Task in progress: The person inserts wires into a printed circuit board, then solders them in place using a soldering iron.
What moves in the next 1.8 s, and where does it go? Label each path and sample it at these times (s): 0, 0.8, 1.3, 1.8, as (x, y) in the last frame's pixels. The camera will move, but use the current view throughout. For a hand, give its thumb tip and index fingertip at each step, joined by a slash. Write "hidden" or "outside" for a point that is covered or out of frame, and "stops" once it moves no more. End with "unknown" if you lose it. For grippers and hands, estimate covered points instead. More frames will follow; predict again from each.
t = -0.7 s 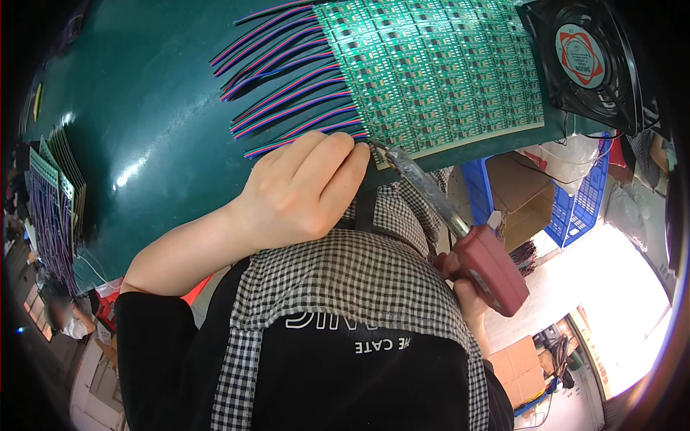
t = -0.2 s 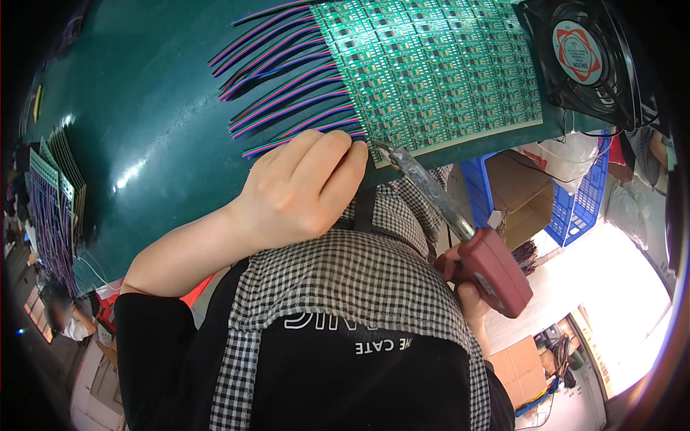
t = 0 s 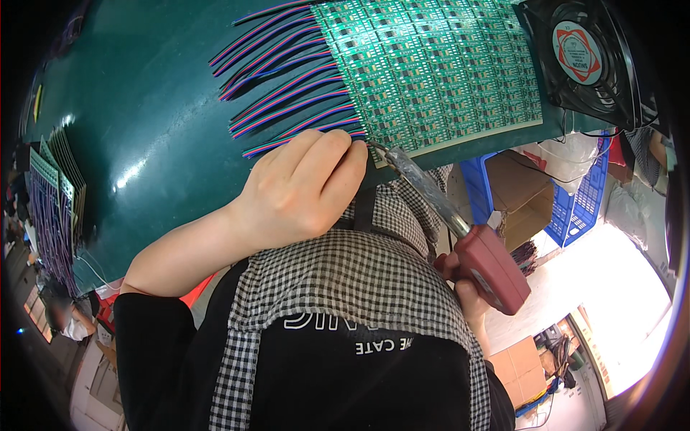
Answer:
red-handled soldering gun: (472, 245) (471, 248) (469, 250) (511, 236)
left hand: (337, 160)/(357, 141) (337, 165)/(351, 149) (342, 166)/(356, 150) (337, 176)/(356, 156)
right hand: (441, 291)/(463, 239) (439, 290)/(462, 244) (439, 290)/(465, 244) (498, 286)/(500, 224)

